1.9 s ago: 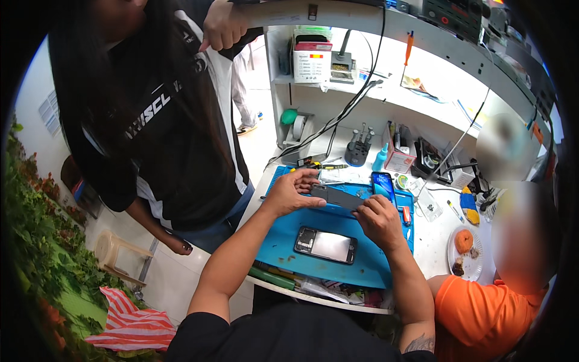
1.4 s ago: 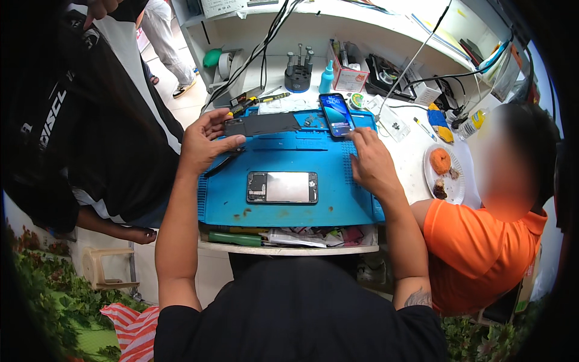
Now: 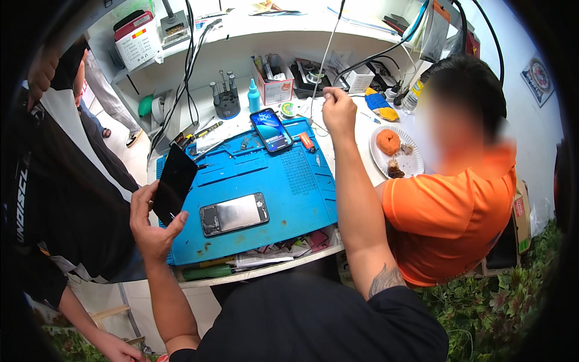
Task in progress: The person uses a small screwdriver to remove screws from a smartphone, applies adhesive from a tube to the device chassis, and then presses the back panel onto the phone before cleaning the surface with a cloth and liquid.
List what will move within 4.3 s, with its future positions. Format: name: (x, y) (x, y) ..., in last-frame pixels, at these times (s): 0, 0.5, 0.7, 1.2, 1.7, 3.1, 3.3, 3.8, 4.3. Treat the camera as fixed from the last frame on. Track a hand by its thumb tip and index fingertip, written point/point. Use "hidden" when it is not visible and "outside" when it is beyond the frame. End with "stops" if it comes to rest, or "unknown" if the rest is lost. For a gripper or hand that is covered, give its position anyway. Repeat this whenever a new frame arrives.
black phone back panel: (175, 184) (164, 213) (163, 216) (164, 219) (166, 217) (178, 216) stops
grey smartphone with purple lock screen: hidden hidden hidden hidden hidden hidden hidden (308, 78) (322, 62)
left hand: (182, 213)/(158, 184) (181, 237)/(153, 213) (180, 238)/(153, 214) (181, 241)/(156, 215) (182, 241)/(157, 214) (192, 240)/(167, 214) stops
right hand: (324, 94)/(324, 91) (312, 89)/(312, 91) (312, 89)/(310, 90) (317, 83)/(321, 87) (321, 83)/(325, 85) (300, 80)/(311, 77) (302, 83)/(316, 76) (307, 79)/(316, 74) (328, 61)/(333, 62)

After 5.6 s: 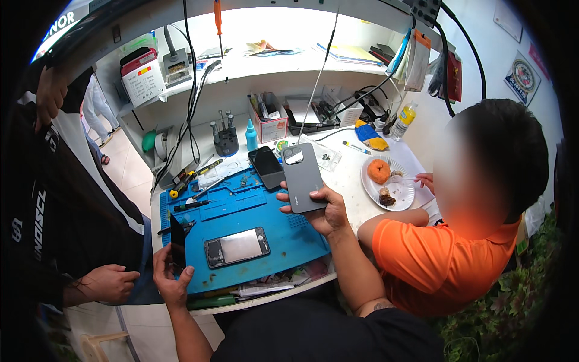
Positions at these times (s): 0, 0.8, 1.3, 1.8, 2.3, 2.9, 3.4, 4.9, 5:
black phone back panel: (177, 246) (181, 246) (182, 247) (183, 247) (182, 247) (184, 246) (189, 246) (221, 229) (215, 227)
grey smartphone with purple lock screen: (304, 177) (286, 168) (284, 171) (288, 169) (312, 176) (314, 120) (295, 109) (300, 114) (300, 114)
left hand: (191, 268)/(170, 245) (194, 268)/(173, 245) (194, 268)/(173, 246) (196, 268)/(174, 245) (195, 270)/(174, 246) (196, 269)/(174, 245) (200, 270)/(177, 245) (225, 213)/(213, 208) (201, 192)/(196, 196)
right hand: (313, 191)/(297, 171) (289, 193)/(306, 158) (288, 195)/(309, 155) (287, 194)/(319, 151) (308, 197)/(331, 171) (311, 131)/(328, 122) (292, 112)/(307, 109) (242, 239)/(235, 204) (242, 237)/(235, 203)

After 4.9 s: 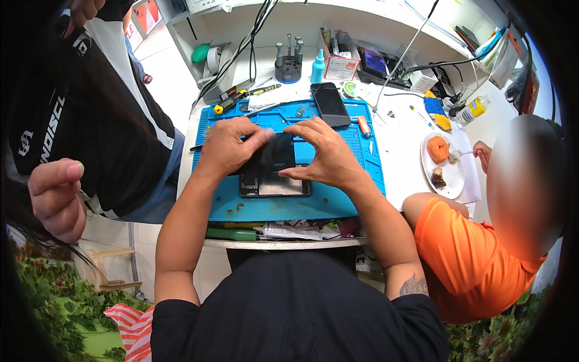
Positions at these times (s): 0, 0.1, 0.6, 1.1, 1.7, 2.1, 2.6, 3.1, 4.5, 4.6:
black phone back panel: (264, 156) (257, 152) (265, 148) (244, 139) (253, 142) (266, 142) (283, 137) (273, 144) (282, 178) (283, 178)
left hand: (272, 139)/(259, 131) (249, 112)/(242, 115) (263, 173)/(268, 136) (230, 115)/(264, 123) (239, 120)/(274, 128) (263, 134)/(278, 132) (276, 147)/(282, 135) (268, 141)/(278, 139) (276, 196)/(286, 166) (276, 196)/(286, 165)
right hand: (284, 172)/(287, 132) (284, 170)/(287, 131) (287, 167)/(293, 128) (311, 127)/(309, 120) (295, 128)/(294, 134) (297, 121)/(297, 125) (297, 124)/(300, 130) (312, 127)/(315, 133) (313, 203)/(309, 161) (313, 203)/(309, 162)

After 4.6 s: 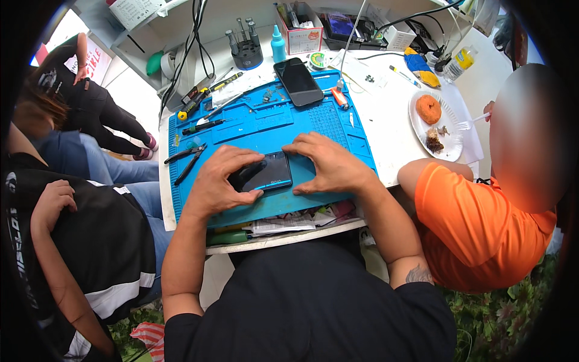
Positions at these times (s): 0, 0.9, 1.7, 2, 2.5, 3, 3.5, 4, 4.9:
black phone back panel: (261, 172) (261, 173) (263, 173) (253, 176) (253, 175) (254, 175) (249, 176) (249, 177) (234, 176)
opened smartphone chassis: (262, 177) (262, 177) (262, 177) (262, 177) (262, 177) (262, 177) (253, 178) (252, 178) (238, 178)
left hand: (257, 192)/(261, 158) (258, 194)/(262, 158) (258, 200)/(260, 146) (229, 202)/(225, 158) (226, 203)/(221, 165) (226, 200)/(220, 168) (227, 201)/(221, 166) (229, 190)/(222, 169) (212, 161)/(217, 166)
right hand: (299, 191)/(286, 148) (294, 186)/(287, 152) (288, 184)/(292, 159) (289, 183)/(291, 156) (291, 178)/(297, 158) (277, 189)/(275, 157) (263, 190)/(263, 156) (264, 192)/(263, 159) (256, 192)/(241, 171)

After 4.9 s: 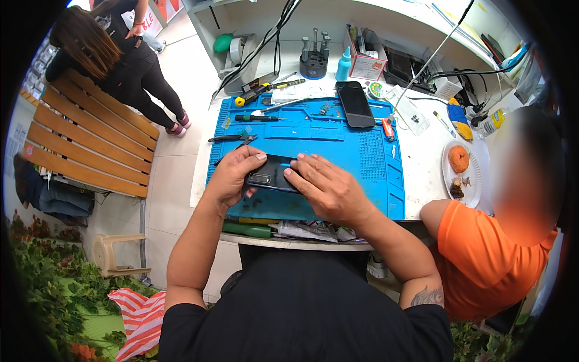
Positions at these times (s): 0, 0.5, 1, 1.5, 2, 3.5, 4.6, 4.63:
opened smartphone chassis: (279, 176) (290, 178) (292, 180) (320, 139) (301, 163) (309, 165) stops
left hand: (261, 153)/(263, 159) (277, 159)/(279, 160) (283, 145)/(279, 153) (292, 188)/(279, 155) (278, 159)/(272, 146) (273, 152)/(263, 153) (305, 264)/(308, 249) (313, 261)/(316, 247)
right hand: (296, 193)/(289, 169) (298, 183)/(298, 176) (302, 179)/(294, 177) (331, 146)/(325, 138) (319, 161)/(322, 158) (346, 159)/(346, 159) (345, 260)/(341, 254) (344, 258)/(341, 254)

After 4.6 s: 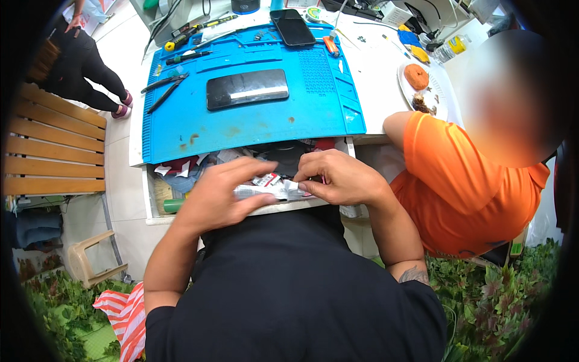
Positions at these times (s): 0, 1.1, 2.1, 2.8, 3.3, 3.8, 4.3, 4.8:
white cleaning cloth: hidden (275, 173) (275, 179) (226, 145) (185, 107) (185, 107) (179, 117) (192, 93)
light blue squeeze bottle: (277, 5) (277, 5) (277, 5) (277, 5) outside outside outside (270, 29)
left hand: (268, 194)/(269, 176) (270, 185)/(267, 183) (267, 185)/(266, 178) (222, 143)/(227, 142) (171, 104)/(182, 96) (171, 102)/(182, 93) (165, 115)/(176, 103) (174, 91)/(186, 83)
right hand: (306, 187)/(301, 184) (291, 165)/(289, 163) (285, 162)/(285, 157) (272, 68)/(275, 67) (273, 5)/(294, 2) outside outside (267, 43)/(276, 24)

